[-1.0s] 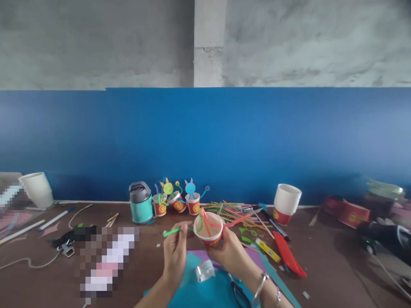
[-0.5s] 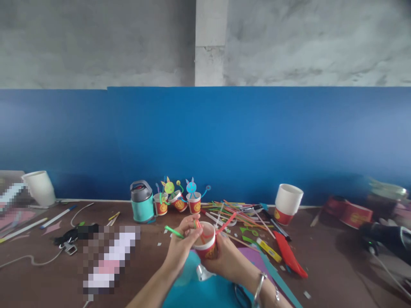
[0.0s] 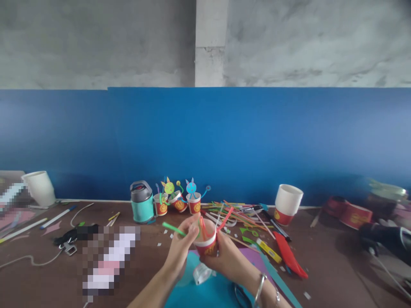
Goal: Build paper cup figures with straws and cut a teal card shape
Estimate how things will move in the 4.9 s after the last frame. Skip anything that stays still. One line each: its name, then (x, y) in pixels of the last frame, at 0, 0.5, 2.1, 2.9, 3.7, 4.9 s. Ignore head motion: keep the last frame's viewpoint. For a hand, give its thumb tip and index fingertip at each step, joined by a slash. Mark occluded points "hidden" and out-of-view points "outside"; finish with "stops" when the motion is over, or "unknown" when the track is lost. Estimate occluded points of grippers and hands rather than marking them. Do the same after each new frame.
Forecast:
red paper cup with green and red straw arms: (205, 239) (198, 229) (210, 241) (201, 232) (191, 214) (193, 212)
left hand: (199, 226)/(202, 218) (212, 239)/(205, 224) (214, 255)/(206, 227) (201, 238)/(203, 225) (184, 224)/(180, 216) (201, 211)/(207, 211)
right hand: (205, 255)/(201, 230) (213, 248)/(209, 242) (211, 236)/(212, 238) (208, 244)/(207, 217) (202, 225)/(197, 201) (214, 231)/(209, 231)

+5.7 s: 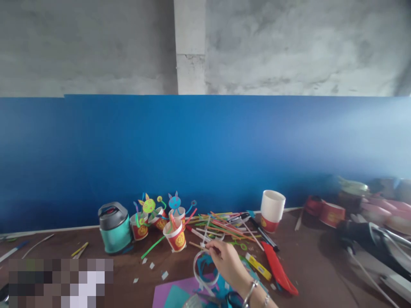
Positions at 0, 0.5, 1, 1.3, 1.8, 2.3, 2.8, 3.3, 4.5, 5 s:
small clear tape roll: (194, 303) (181, 277) (166, 279) (158, 274) (159, 274) (175, 299) (178, 297) (177, 296) outside outside
large thin tape ring: (206, 269) (207, 264) (207, 260) stops
right hand: (212, 247)/(206, 250) (229, 305)/(212, 277) outside outside outside/(201, 305) (211, 299)/(208, 289) (211, 306)/(206, 293) (217, 279)/(213, 283) (240, 234)/(239, 239) (227, 248)/(223, 254)

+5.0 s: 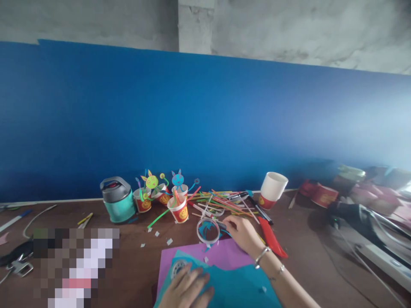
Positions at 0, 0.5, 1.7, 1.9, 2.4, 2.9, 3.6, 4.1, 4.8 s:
small clear tape roll: (179, 269) (184, 274) (181, 267) (182, 274) (182, 270) (182, 270) (169, 248) (176, 254) (187, 272)
white marker with red end: hidden hidden hidden (210, 198) (208, 211) (205, 221) (199, 240) (187, 278) (198, 287)
left hand: (203, 295)/(212, 291) (184, 274)/(192, 257) (183, 286)/(192, 275) (181, 287)/(176, 252) (176, 285)/(179, 254) (177, 286)/(178, 252) (162, 241)/(177, 246) (167, 245)/(183, 257) (174, 269)/(178, 254)
right hand: (227, 223)/(222, 227) (213, 240)/(206, 243) (195, 201)/(197, 197) (208, 189)/(205, 191) (205, 192)/(207, 199) (200, 206)/(202, 202) (194, 241)/(191, 226) (182, 270)/(184, 259) (198, 283)/(191, 271)

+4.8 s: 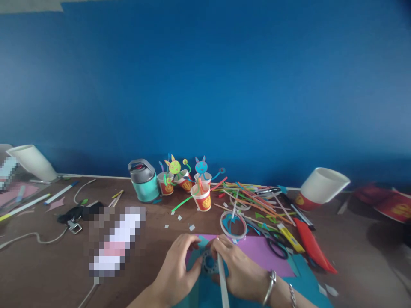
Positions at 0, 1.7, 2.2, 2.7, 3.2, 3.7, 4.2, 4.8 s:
white marker with red end: (223, 281) (223, 227) (224, 235) (210, 231) (196, 236) (194, 238) (201, 232) (215, 230)
right hand: (223, 276)/(216, 263) (211, 218)/(209, 229) (211, 226)/(210, 236) (197, 228)/(207, 238) (189, 237)/(199, 241) (189, 239)/(198, 242) (194, 230)/(204, 235) (206, 227)/(214, 235)

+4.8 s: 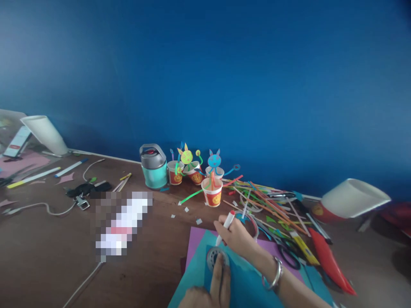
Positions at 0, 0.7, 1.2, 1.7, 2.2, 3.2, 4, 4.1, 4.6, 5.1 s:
small clear tape roll: (217, 259) (217, 259) (216, 258) (214, 259) (219, 256) (216, 264) stops
white marker with red end: (225, 228) (250, 259) (256, 274) (229, 268) (228, 259) hidden (184, 282) (184, 281) (189, 290) outside
left hand: (216, 282)/(226, 266) (209, 282)/(227, 266) (208, 285)/(226, 267) (208, 285)/(227, 265) (217, 259)/(218, 248) (227, 280)/(220, 243) (229, 286)/(224, 244) stops
right hand: (215, 223)/(223, 233) (234, 244)/(242, 261) (240, 255)/(243, 270) (234, 282)/(217, 251) (225, 278)/(216, 243) unknown

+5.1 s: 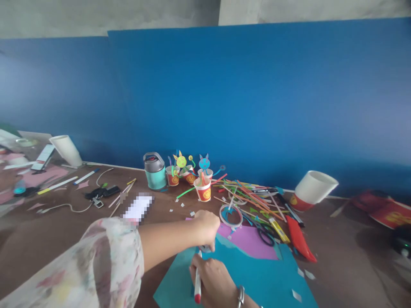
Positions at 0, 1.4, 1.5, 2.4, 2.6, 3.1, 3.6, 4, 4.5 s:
small clear tape roll: (206, 246) (205, 246) (206, 245) (208, 245) (207, 245) (207, 245) (209, 241) (223, 252) (222, 253)
white marker with red end: (198, 277) (238, 260) (244, 254) (233, 258) (233, 261) (230, 265) (250, 248) (255, 250) (255, 249)
left hand: (214, 258)/(211, 230) (211, 254)/(209, 230) (210, 251)/(209, 230) (212, 250)/(210, 234) (212, 249)/(208, 233) (212, 250)/(209, 233) (211, 255)/(205, 230) (217, 264)/(222, 238) (219, 265)/(221, 242)
right hand: (196, 269)/(194, 273) (223, 250)/(215, 259) (229, 241)/(224, 247) (221, 253)/(226, 256) (221, 255)/(225, 258) (219, 259)/(223, 262) (237, 241)/(238, 246) (241, 239)/(243, 247) (241, 238)/(241, 245)

